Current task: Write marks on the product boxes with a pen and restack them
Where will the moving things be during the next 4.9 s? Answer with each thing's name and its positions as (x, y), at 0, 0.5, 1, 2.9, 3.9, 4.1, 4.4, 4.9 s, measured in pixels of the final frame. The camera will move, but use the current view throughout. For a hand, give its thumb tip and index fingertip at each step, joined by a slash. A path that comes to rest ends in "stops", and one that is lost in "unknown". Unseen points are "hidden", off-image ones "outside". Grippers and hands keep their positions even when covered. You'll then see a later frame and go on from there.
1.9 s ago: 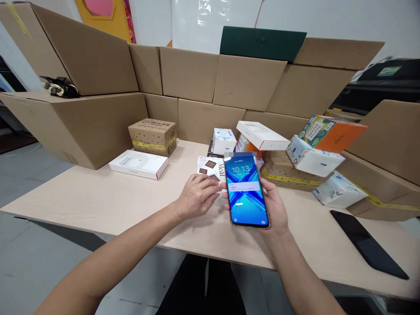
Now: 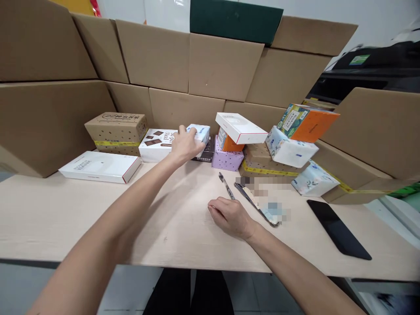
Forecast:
white and blue tissue pack: (198, 138) (185, 192) (185, 185) (186, 191) (182, 193) (181, 193) (179, 185) (180, 192)
black pen: (226, 186) (226, 186) hidden hidden (225, 184) (234, 172) (243, 167) (210, 171)
left hand: (201, 144)/(197, 134) (171, 200)/(172, 164) (169, 182)/(173, 178) (169, 186)/(166, 177) (179, 204)/(184, 183) (179, 202)/(183, 183) (178, 199)/(180, 181) (180, 204)/(182, 184)
right hand: (212, 207)/(210, 213) (220, 184)/(220, 196) (210, 178)/(207, 182) (223, 175)/(216, 177) (226, 178)/(230, 182) (233, 170)/(237, 174) (246, 161)/(243, 160) (209, 163)/(209, 168)

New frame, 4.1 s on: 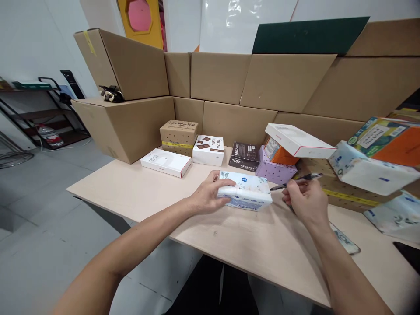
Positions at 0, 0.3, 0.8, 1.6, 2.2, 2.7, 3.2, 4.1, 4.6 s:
smartphone in clear case: (335, 234) (335, 234) (335, 234) (335, 234) (335, 234) (335, 234) (317, 219) (320, 205) (271, 203)
white and blue tissue pack: (244, 191) (241, 184) (242, 191) (241, 191) (242, 191) (243, 190) (242, 189) (234, 176) (222, 175)
black pen: (295, 182) (317, 177) (283, 175) (274, 175) (292, 174) (277, 202) (271, 206) stops
left hand: (231, 201)/(235, 184) (229, 198)/(233, 181) (231, 202)/(235, 185) (232, 201)/(234, 185) (231, 201)/(234, 184) (230, 199)/(233, 183) (229, 197)/(232, 181) (224, 188)/(217, 159) (224, 189)/(217, 159)
right hand: (287, 181)/(292, 185) (311, 173)/(305, 171) (269, 169)/(265, 174) (258, 172)/(254, 180) (274, 168)/(267, 171) (283, 208)/(268, 201) (301, 214)/(310, 201) (308, 183)/(267, 178) (260, 185)/(234, 185)

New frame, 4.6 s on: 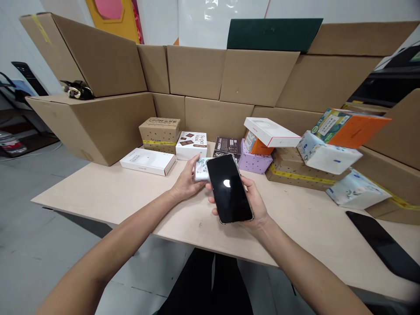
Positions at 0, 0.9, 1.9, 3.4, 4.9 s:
smartphone in clear case: (230, 188) (228, 191) (243, 182) (275, 195) (280, 196)
white and blue tissue pack: (205, 170) (202, 171) (210, 169) (187, 130) (187, 131)
dark box printed 20%: (227, 147) (227, 147) (227, 147) (227, 147) (224, 174)
left hand: (207, 183)/(199, 155) (208, 183)/(201, 156) (206, 182)/(197, 155) (202, 154)/(210, 138) (216, 188)/(218, 171)
right hand: (237, 176)/(214, 178) (235, 179)/(211, 181) (251, 170)/(231, 172) (269, 195)/(271, 190) (275, 184)/(271, 184)

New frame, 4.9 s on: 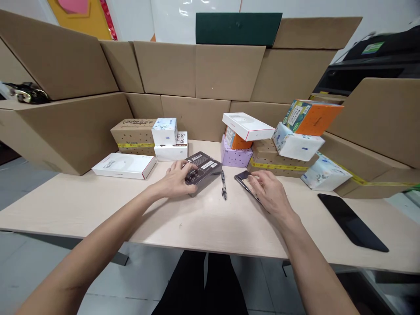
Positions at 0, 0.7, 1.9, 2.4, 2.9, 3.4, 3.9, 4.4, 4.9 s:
black pen: (223, 184) (223, 184) (223, 184) (223, 184) (223, 184) (221, 182) (220, 181) (223, 171) (216, 167)
dark box printed 20%: (199, 172) (187, 177) (192, 174) (196, 172) (194, 177) (192, 186) stops
left hand: (195, 187)/(197, 169) (173, 167)/(177, 172) (167, 163)/(177, 162) (168, 171)/(176, 162) (171, 170)/(178, 165) (170, 170)/(177, 166) (177, 176)/(182, 173) (181, 178)/(185, 180) (180, 178)/(187, 176)
right hand: (250, 176)/(249, 177) (209, 174)/(208, 178) (223, 165)/(217, 163) (225, 166)/(219, 162) (223, 166)/(219, 166) (224, 166)/(218, 173) (223, 185)/(219, 185) (224, 169)/(228, 161) (207, 163)/(211, 165)

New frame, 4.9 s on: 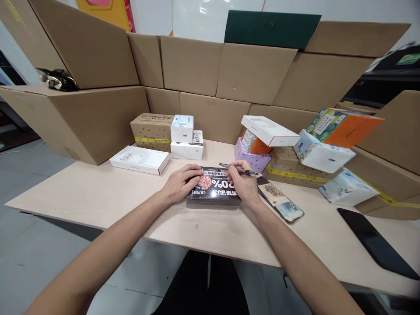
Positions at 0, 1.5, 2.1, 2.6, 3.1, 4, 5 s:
smartphone in clear case: (280, 199) (280, 199) (276, 199) (273, 197) (261, 180) (240, 188) (274, 181)
black pen: (240, 170) (243, 184) stops
right hand: (228, 164)/(230, 167) (249, 189)/(236, 181) (267, 181)/(267, 173) (266, 194)/(269, 180) (255, 165)/(232, 165) (239, 175)/(220, 180) (268, 169)/(251, 168)

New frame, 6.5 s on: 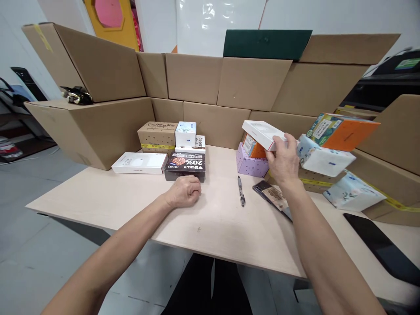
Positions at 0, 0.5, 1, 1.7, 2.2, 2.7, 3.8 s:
white power bank box: (264, 135) (217, 189) (213, 195) (218, 188) (219, 186) (218, 193) (218, 199)
left hand: (196, 192)/(199, 196) (195, 167)/(202, 169) (200, 174)/(198, 174) (196, 167)/(191, 169) (192, 167)/(190, 166) (188, 164)/(186, 173) (198, 183)/(190, 194)
right hand: (267, 151)/(271, 136) (246, 196)/(240, 183) (238, 187)/(237, 174) (241, 184)/(243, 173) (240, 185)/(242, 170) (242, 195)/(240, 184) (241, 195)/(236, 184)

